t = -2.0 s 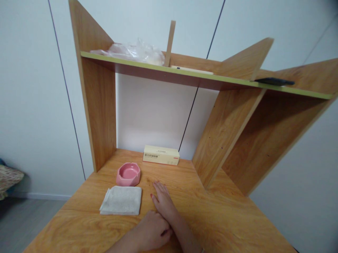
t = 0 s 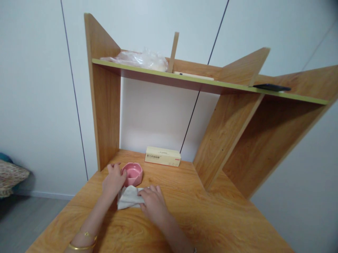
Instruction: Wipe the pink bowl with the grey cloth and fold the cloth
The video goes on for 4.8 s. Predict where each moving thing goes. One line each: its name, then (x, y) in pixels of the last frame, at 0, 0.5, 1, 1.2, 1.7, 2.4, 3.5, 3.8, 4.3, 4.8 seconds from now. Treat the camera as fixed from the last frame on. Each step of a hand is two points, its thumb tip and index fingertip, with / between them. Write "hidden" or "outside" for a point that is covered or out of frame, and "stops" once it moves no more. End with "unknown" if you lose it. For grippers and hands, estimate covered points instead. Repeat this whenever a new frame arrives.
pink bowl: (133, 174) (132, 175) (132, 174) (139, 172) (150, 185) (153, 185) (160, 189) (161, 193) (162, 192) (165, 187)
grey cloth: (130, 197) (174, 180) (175, 179) (191, 182) (173, 181) (165, 186) (177, 187) (175, 186) (172, 184) (174, 195)
left hand: (124, 169)/(120, 165) (126, 174)/(124, 173) (127, 173)/(125, 170) (134, 174)/(134, 170) (146, 181)/(144, 176) (150, 189)/(150, 172) (161, 200)/(162, 177) (161, 205)/(164, 180) (161, 199)/(161, 177) (163, 201)/(155, 176)
right hand: (140, 204)/(136, 198) (182, 187)/(179, 183) (185, 179)/(184, 177) (202, 178)/(202, 175) (176, 182)/(172, 174) (162, 188)/(170, 176) (167, 188)/(173, 175) (169, 187)/(173, 173) (169, 190)/(173, 173) (169, 185)/(180, 174)

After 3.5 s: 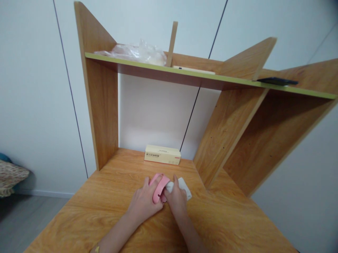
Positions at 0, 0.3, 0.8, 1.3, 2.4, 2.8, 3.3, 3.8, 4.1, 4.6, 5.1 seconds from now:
pink bowl: (160, 188) (161, 192) (162, 191) (164, 186) (160, 189) (160, 191) (161, 191) (165, 181) (160, 182) (160, 188) (159, 190)
grey cloth: (177, 186) (175, 185) (172, 182) (174, 194) (174, 187) (173, 186) (172, 185) (175, 189) (171, 191) (173, 188) (172, 188)
left hand: (161, 199)/(162, 176) (161, 205)/(164, 179) (161, 198)/(160, 176) (162, 201)/(154, 175) (156, 200)/(154, 179) (159, 201)/(155, 178) (158, 202)/(158, 180) (162, 198)/(152, 173) (159, 195)/(151, 175) (157, 199)/(154, 178) (159, 200)/(155, 178)
right hand: (167, 187)/(173, 174) (169, 186)/(173, 172) (169, 189)/(173, 172) (169, 184)/(180, 172) (170, 186)/(180, 171) (171, 186)/(178, 172) (170, 188)/(175, 171) (174, 183)/(180, 173) (169, 183)/(174, 173) (170, 186)/(179, 172) (170, 187)/(179, 172)

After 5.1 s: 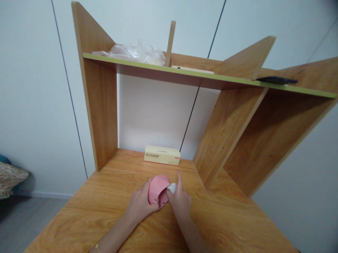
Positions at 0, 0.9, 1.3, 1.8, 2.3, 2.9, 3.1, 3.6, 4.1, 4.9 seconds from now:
pink bowl: (159, 190) (160, 192) (163, 183) (159, 184) (159, 188) (158, 192) (159, 192) (159, 191) (163, 183) (162, 186)
grey cloth: (172, 188) (172, 187) (174, 189) (169, 192) (170, 191) (171, 190) (171, 190) (171, 191) (171, 193) (170, 195)
left hand: (158, 201)/(155, 179) (155, 201)/(155, 179) (159, 194)/(148, 171) (157, 199)/(150, 178) (158, 199)/(151, 180) (162, 201)/(156, 180) (163, 202)/(156, 180) (161, 200)/(156, 178) (162, 200)/(151, 174) (161, 202)/(154, 181)

